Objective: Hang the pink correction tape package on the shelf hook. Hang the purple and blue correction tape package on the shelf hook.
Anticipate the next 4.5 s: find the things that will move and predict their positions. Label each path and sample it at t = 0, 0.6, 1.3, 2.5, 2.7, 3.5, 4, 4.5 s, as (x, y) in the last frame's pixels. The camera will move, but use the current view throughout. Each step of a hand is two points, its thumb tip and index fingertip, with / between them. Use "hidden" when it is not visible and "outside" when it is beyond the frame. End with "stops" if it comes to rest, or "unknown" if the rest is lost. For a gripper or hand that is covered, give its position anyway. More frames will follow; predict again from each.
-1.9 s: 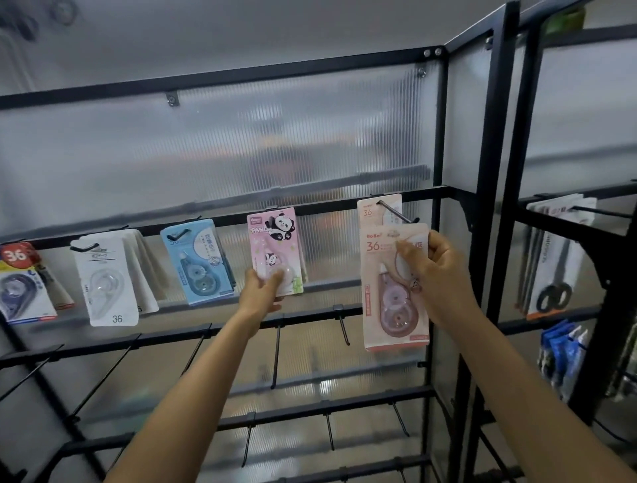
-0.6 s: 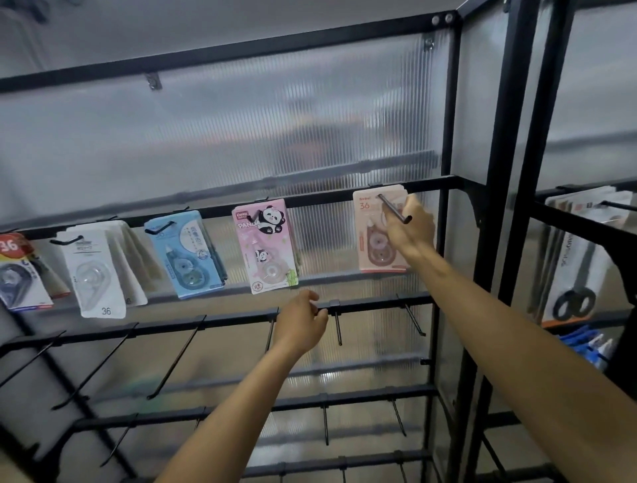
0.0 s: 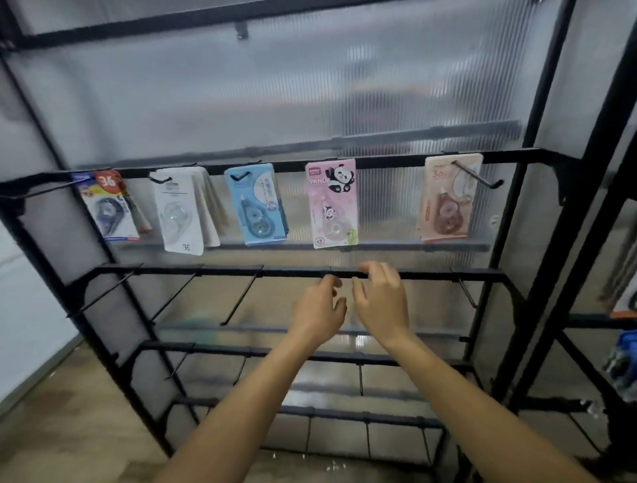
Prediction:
left hand: (345, 293)/(339, 279) outside unknown
right hand: (355, 279)/(357, 268) outside outside unknown

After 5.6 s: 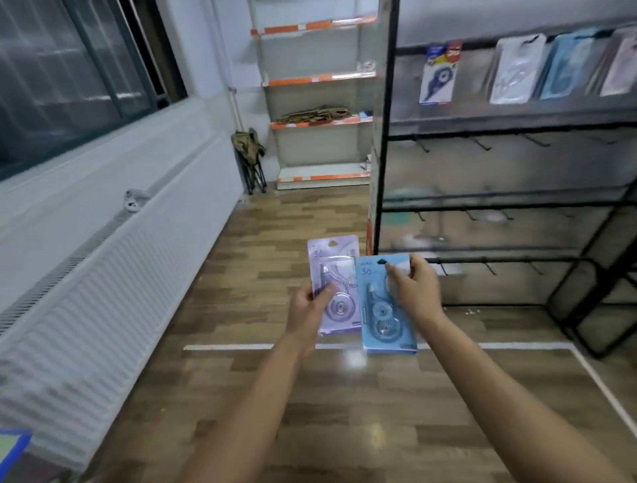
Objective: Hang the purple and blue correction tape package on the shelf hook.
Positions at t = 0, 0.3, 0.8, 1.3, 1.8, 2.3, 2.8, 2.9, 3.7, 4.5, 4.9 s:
purple correction tape package: (335, 285) (416, 239) (492, 163) (549, 129) (552, 110) (553, 110) (557, 125) (556, 130) (624, 109) outside outside
blue correction tape package: (385, 304) (466, 261) (534, 182) (589, 142) (597, 87) (592, 67) (569, 68) (563, 68) stops
left hand: (336, 289)/(336, 284) (416, 243)/(416, 237) (492, 159)/(492, 161) (547, 124)/(548, 125) (548, 104)/(548, 103) (548, 105)/(550, 101) (549, 117)/(550, 119) (548, 122)/(549, 125) (617, 105)/(617, 103) outside outside
right hand: (384, 262)/(391, 273) (471, 223)/(482, 234) (542, 149)/(548, 153) (596, 110)/(601, 116) (611, 52)/(615, 54) (605, 31)/(607, 37) (584, 41)/(593, 41) (578, 41)/(584, 44) (634, 84)/(635, 83) outside outside

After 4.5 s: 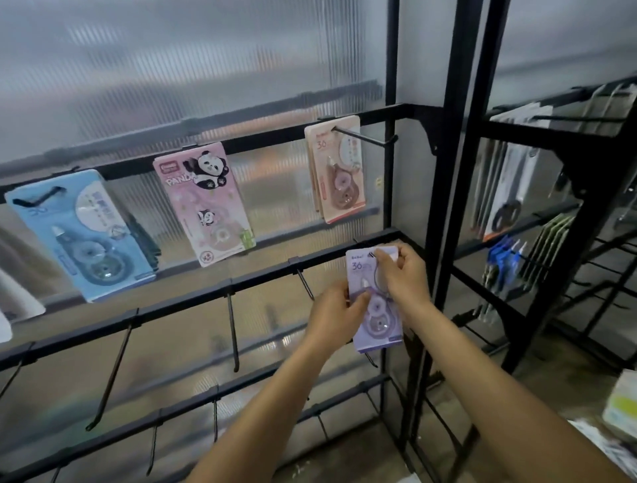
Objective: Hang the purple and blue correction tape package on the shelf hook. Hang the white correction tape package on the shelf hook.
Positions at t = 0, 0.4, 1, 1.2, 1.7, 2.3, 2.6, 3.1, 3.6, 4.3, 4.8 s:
purple correction tape package: (374, 298) (397, 299) (401, 301) (398, 302) (370, 270) (365, 268) (365, 268) hidden hidden hidden hidden
left hand: (368, 287)/(367, 286) (379, 299)/(384, 297) (381, 304)/(377, 295) (382, 307)/(380, 299) (355, 312)/(347, 299) (317, 352)/(310, 336) (232, 443)/(224, 421) outside unknown
right hand: (377, 249)/(377, 251) (395, 258)/(395, 257) (398, 264)/(397, 261) (395, 266)/(394, 264) (369, 243)/(373, 252) (334, 316)/(335, 316) (240, 417)/(238, 418) outside unknown

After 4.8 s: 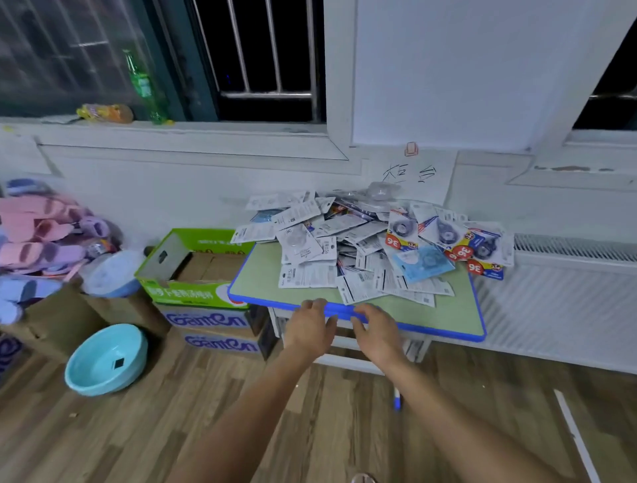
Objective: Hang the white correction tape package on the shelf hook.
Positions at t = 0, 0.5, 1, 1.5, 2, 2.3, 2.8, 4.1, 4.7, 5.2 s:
white correction tape package: (262, 202) (262, 202) (262, 202) (262, 202) (258, 200) (261, 189) (282, 186) outside hidden hidden
white correction tape package: (291, 200) (291, 200) (291, 200) (291, 200) (287, 202) (292, 191) (311, 175) outside hidden hidden
left hand: (333, 315)/(321, 300) (285, 250)/(276, 238) (251, 237)/(256, 213) (253, 214)/(256, 204) (251, 201)/(244, 195) (255, 191)/(255, 195) (271, 166)/(262, 171) outside unknown
right hand: (354, 317)/(354, 308) (310, 240)/(310, 234) (293, 222)/(291, 200) (286, 205)/(285, 193) (287, 205)/(289, 189) (292, 197)/(296, 180) (307, 177)/(313, 168) outside unknown

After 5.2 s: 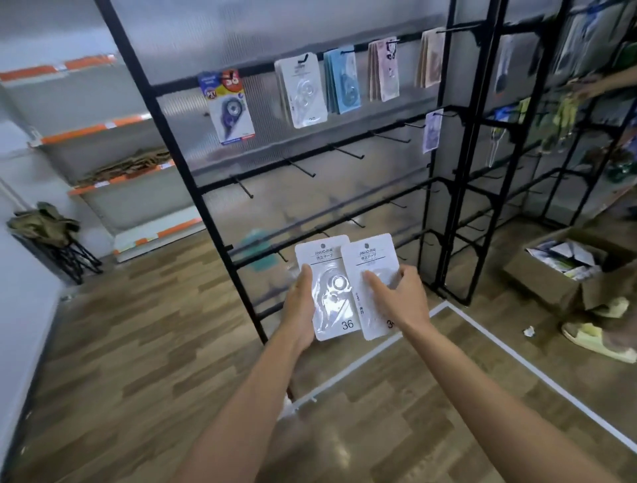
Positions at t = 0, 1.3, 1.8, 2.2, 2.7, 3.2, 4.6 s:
white correction tape package: (329, 288) (310, 90) (305, 90) (297, 94) hidden hidden hidden
white correction tape package: (376, 286) (345, 77) (342, 73) (334, 71) (331, 68) (323, 72) (325, 84)
left hand: (308, 265)/(327, 270) (304, 66)/(311, 77) (300, 68)/(309, 71) (297, 74)/(305, 78) (293, 88)/(299, 90) (281, 92)/(287, 85) (261, 215)/(248, 207)
right hand: (365, 273)/(387, 277) (338, 74)/(346, 65) (332, 76)/(330, 63) (324, 73)/(319, 60) (319, 68)/(316, 56) (311, 79)/(311, 63) (277, 211)/(264, 201)

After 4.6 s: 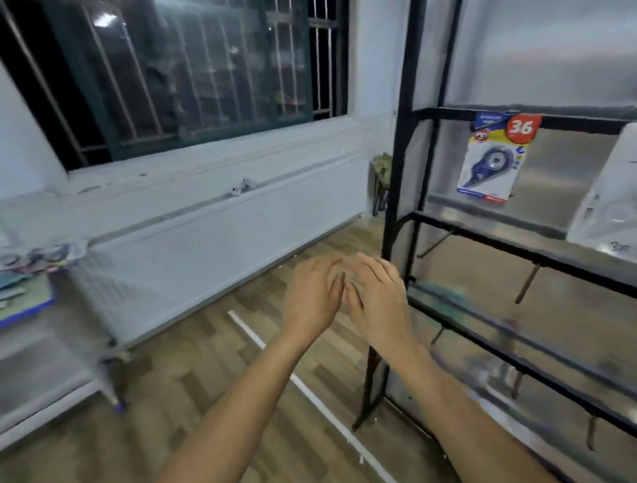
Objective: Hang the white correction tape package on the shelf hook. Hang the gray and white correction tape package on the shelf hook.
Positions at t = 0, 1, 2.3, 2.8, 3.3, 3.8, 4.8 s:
left hand: (337, 274)/(342, 259) outside outside outside outside outside outside
right hand: (354, 287)/(350, 267) outside outside outside outside outside outside

